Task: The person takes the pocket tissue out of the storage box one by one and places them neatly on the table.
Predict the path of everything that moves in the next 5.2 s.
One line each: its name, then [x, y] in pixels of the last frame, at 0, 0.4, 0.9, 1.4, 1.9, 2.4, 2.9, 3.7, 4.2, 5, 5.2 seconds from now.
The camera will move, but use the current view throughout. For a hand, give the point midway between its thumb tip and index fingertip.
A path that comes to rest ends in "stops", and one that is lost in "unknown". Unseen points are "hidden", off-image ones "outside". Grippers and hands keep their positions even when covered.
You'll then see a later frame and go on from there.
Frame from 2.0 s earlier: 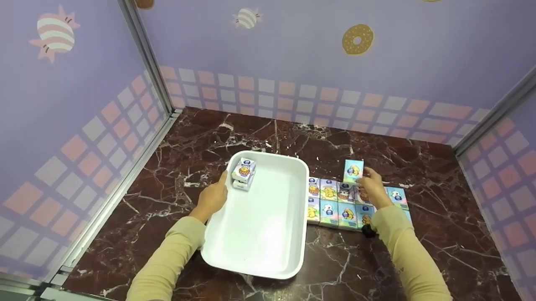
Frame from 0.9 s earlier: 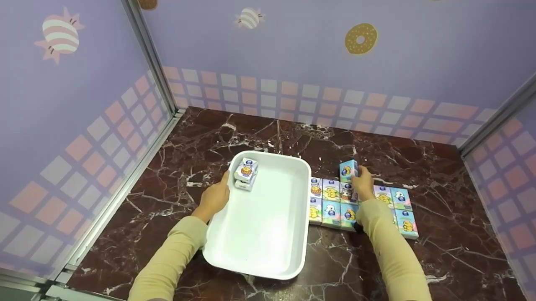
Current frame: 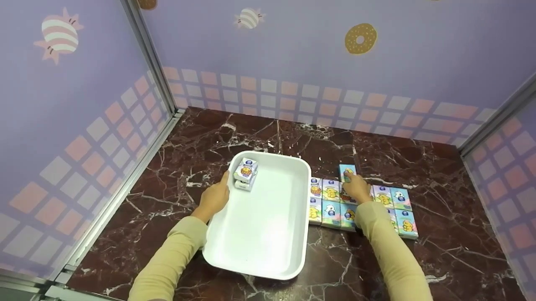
right hand: [342, 174] [343, 174] [339, 174] [334, 175] [331, 159] [302, 150] [270, 162] [252, 173] [251, 170] [254, 165] [254, 165]

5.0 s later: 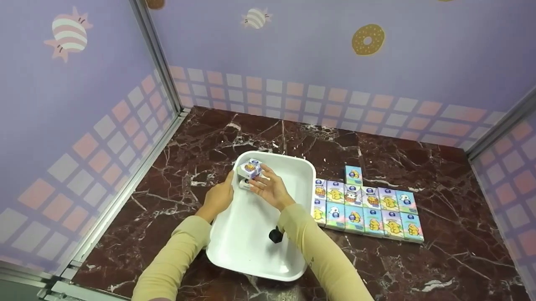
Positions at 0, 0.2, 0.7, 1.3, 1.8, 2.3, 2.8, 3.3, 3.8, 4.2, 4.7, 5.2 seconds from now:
purple tissue pack with yellow cartoon: [250, 168] [250, 169] [251, 168] [252, 168] [256, 174] [258, 174] [271, 161] [297, 150] [336, 154] [360, 160] [374, 168] [373, 174]
right hand: [259, 166] [258, 165] [250, 168] [246, 174] [258, 176] [265, 173] [276, 158] [302, 152] [338, 153] [360, 161] [376, 168] [378, 171]

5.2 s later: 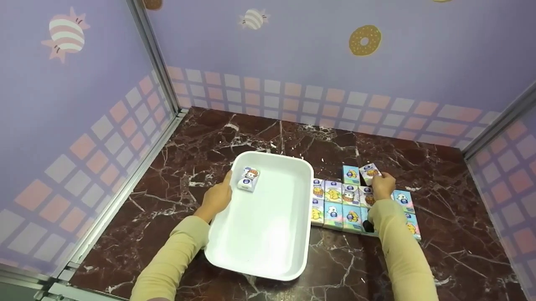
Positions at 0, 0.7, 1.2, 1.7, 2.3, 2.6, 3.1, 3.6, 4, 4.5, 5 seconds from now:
right hand: [375, 170] [373, 174] [360, 176] [358, 176] [341, 176] [341, 173] [317, 160] [287, 160] [275, 164] [266, 171] [262, 175]

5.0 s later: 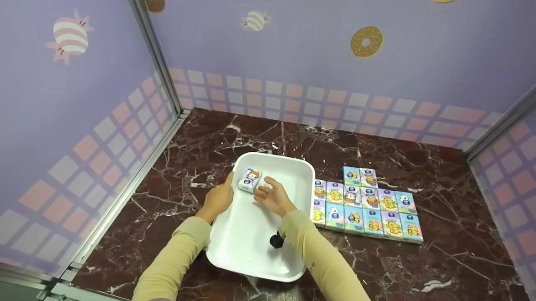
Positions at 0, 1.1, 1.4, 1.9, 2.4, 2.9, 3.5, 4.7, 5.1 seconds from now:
purple tissue pack with white cartoon: [250, 180] [250, 180] [255, 182] [265, 177] [272, 172] [295, 161] [334, 165] [383, 194] [385, 194]
right hand: [263, 176] [247, 182] [254, 181] [269, 177] [279, 163] [300, 150] [339, 151] [386, 175] [383, 175]

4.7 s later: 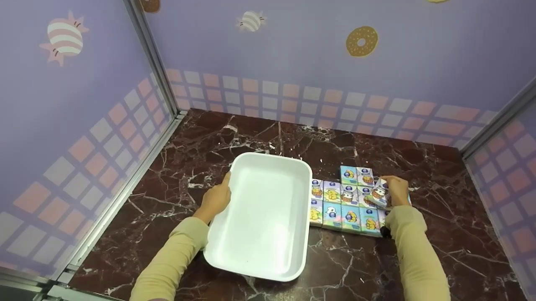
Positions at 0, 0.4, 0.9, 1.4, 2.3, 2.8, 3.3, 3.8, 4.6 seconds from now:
purple tissue pack with white cartoon: [379, 193] [382, 193] [382, 190] [382, 186] [382, 176] stops
right hand: [382, 174] [380, 174] [376, 184] [379, 182] [382, 176] [377, 176] [375, 180] [374, 182] [379, 183]

